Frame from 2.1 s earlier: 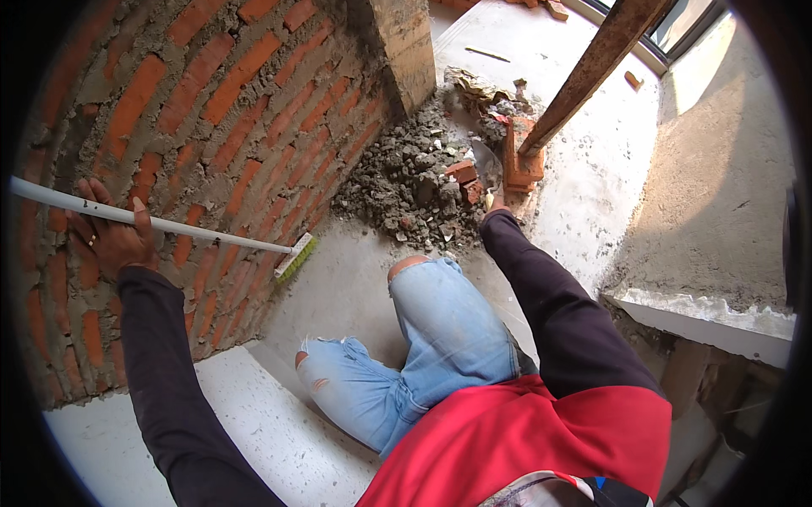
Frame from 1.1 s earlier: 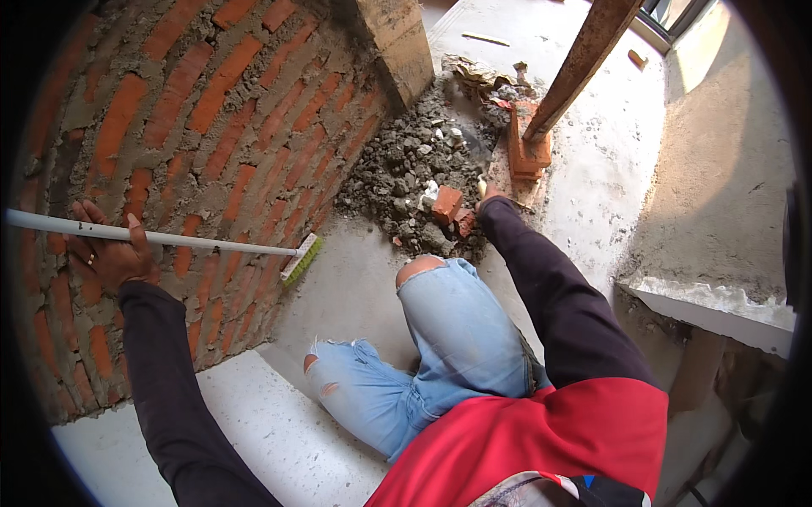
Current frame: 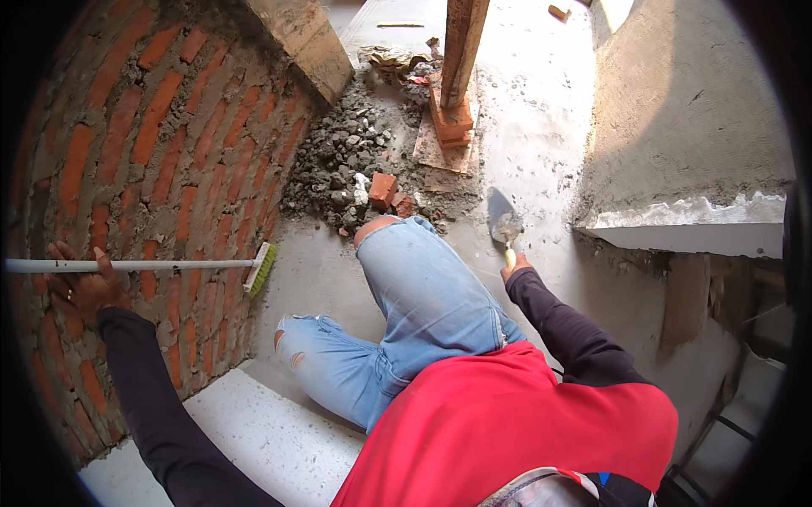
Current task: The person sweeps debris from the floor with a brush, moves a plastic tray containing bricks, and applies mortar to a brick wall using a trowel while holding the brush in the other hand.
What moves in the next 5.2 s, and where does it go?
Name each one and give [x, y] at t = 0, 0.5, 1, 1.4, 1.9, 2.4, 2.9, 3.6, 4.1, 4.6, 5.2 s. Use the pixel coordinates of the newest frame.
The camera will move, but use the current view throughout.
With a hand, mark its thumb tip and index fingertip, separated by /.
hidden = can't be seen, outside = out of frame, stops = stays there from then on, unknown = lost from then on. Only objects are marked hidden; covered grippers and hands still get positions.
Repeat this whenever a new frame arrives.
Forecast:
metal trowel with wooden handle: [504, 222] [502, 233] [547, 251] [558, 262] [552, 220] [565, 186] [550, 168] [505, 156] [565, 194] [573, 208] [514, 242]
long-handled brush with green bristles: [152, 265] [165, 261] [179, 264] [183, 263] [189, 262] [179, 259] [175, 253] [166, 257] [173, 256] [178, 258] [180, 259]
right hand: [506, 270]/[517, 261] [502, 284]/[512, 274] [535, 293]/[543, 288] [540, 305]/[547, 303] [543, 267]/[553, 263] [557, 212]/[564, 217] [549, 197]/[556, 202] [523, 189]/[533, 184] [561, 224]/[567, 230] [560, 236]/[565, 244] [526, 279]/[535, 282]

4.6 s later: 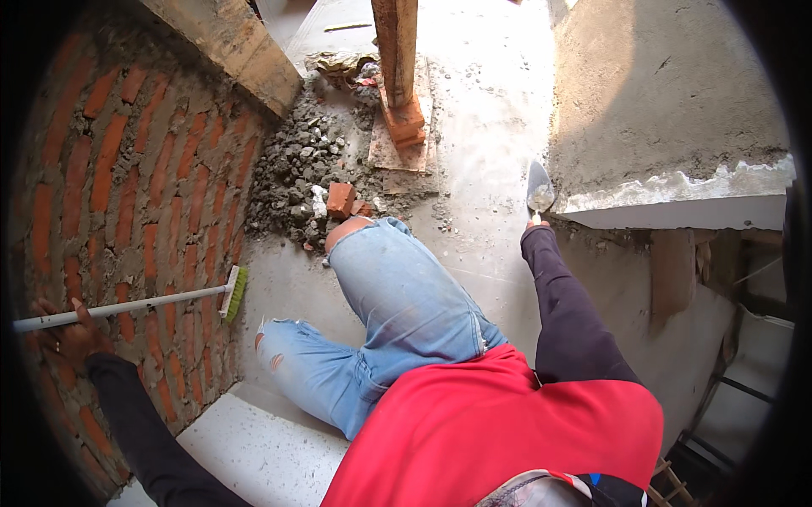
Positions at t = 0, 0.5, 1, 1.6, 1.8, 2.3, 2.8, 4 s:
metal trowel with wooden handle: [539, 193] [482, 234] [477, 141] [480, 208] [462, 192] [461, 205] [454, 209] [385, 223]
long-handled brush with green bristles: [142, 303] [143, 304] [128, 305] [122, 307] [125, 305] [131, 304] [127, 308] [116, 306]
right hand: [528, 223]/[535, 230] [498, 271]/[508, 273] [488, 171]/[501, 169] [494, 248]/[503, 247] [476, 230]/[486, 230] [470, 249]/[481, 248] [467, 253]/[479, 249] [388, 233]/[396, 234]

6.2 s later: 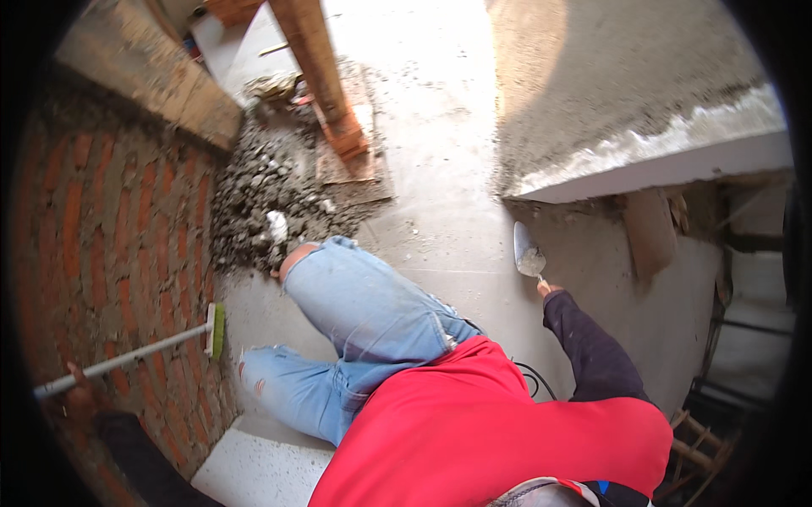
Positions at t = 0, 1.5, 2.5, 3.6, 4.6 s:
metal trowel with wooden handle: [529, 256] [283, 157] [277, 156] [252, 173] [302, 194]
long-handled brush with green bristles: [133, 356] [91, 366] hidden [87, 363] hidden
crumpled torn paper bag: [273, 89] [273, 89] [273, 89] [230, 143] [272, 164]
right hand: [535, 291]/[541, 289] [316, 174]/[322, 165] [296, 165]/[301, 156] [294, 212]/[284, 191] [342, 221]/[326, 202]

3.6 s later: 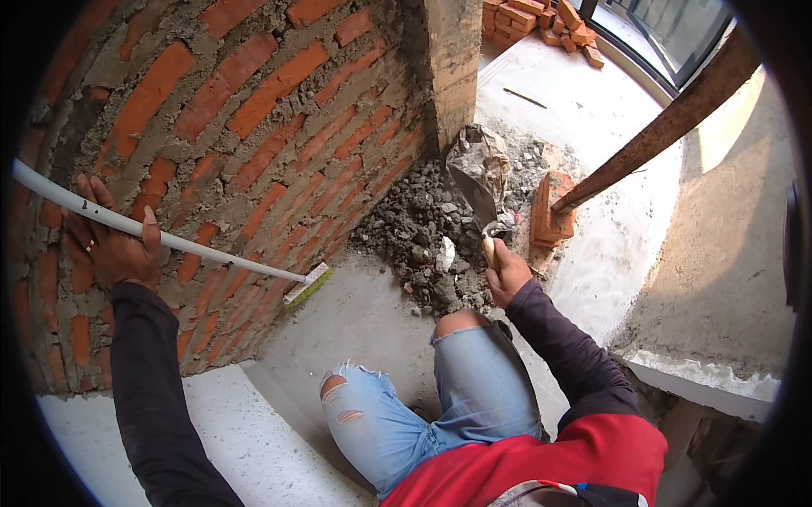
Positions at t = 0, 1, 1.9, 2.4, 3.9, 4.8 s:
metal trowel with wooden handle: [478, 203] [485, 244] [531, 242] [554, 299] [576, 333] [562, 351]
long-handled brush with green bristles: [178, 242] hidden [201, 269] [208, 276] [197, 256] [219, 272]
crumpled torn paper bag: [480, 162] [479, 200] [509, 247] [522, 271] [624, 332] [699, 422]
right hand: [492, 266]/[495, 241] [500, 292]/[500, 267] [541, 281]/[536, 262] [572, 369]/[574, 344] [593, 370]/[599, 366] [655, 454]/[658, 457]

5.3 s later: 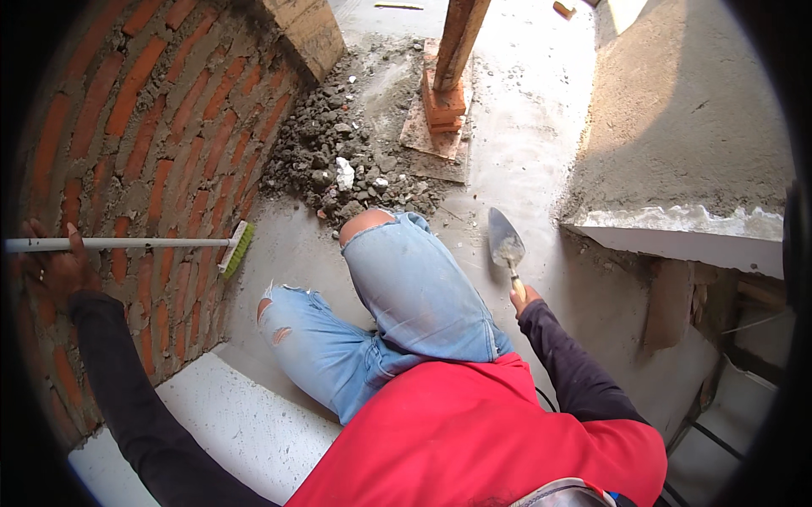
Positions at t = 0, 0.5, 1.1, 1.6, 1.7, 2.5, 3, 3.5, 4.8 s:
metal trowel with wooden handle: [506, 243] [399, 204] [374, 206] [478, 243] [512, 266] [517, 250] [396, 153] [411, 71] [369, 114]
long-handled brush with green bristles: [137, 242] [133, 221] [112, 237] [152, 242] [151, 242] [138, 238] [113, 232] hidden [101, 228]
white debris chunk: [344, 174] [344, 174] [351, 168] [478, 224] [520, 248] hidden hidden hidden hidden
right hand: [518, 295]/[523, 295] [400, 215]/[411, 221] [404, 211]/[415, 221] [499, 287]/[501, 302] [524, 310]/[520, 326] [531, 296]/[539, 294] [416, 190]/[430, 185] [408, 111]/[419, 113] [400, 142]/[412, 136]

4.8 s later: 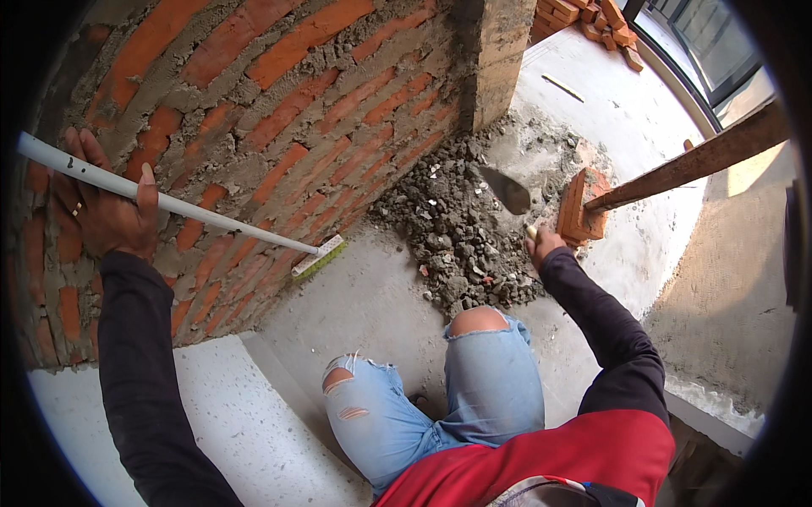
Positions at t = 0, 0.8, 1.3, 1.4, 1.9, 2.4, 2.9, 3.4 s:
metal trowel with wooden handle: [510, 194] [550, 143] [502, 163] [495, 187] [499, 163] [537, 221] [522, 270] [550, 292]
long-handled brush with green bristles: [183, 208] [181, 200] [185, 204] [184, 205] [177, 213] [201, 228] [239, 238] [244, 224]
left hand: [145, 166]/[84, 123] [148, 158]/[88, 115] [149, 161]/[89, 118] [150, 161]/[89, 119] [147, 162]/[84, 122] [149, 168]/[83, 127] [155, 167]/[91, 125] [149, 155]/[118, 142]
right hand: [528, 237]/[539, 235] [543, 167]/[552, 178] [505, 194]/[517, 197] [502, 214]/[514, 215] [509, 192]/[521, 195] [545, 267]/[556, 264] [532, 311]/[544, 306] [551, 347]/[558, 347]

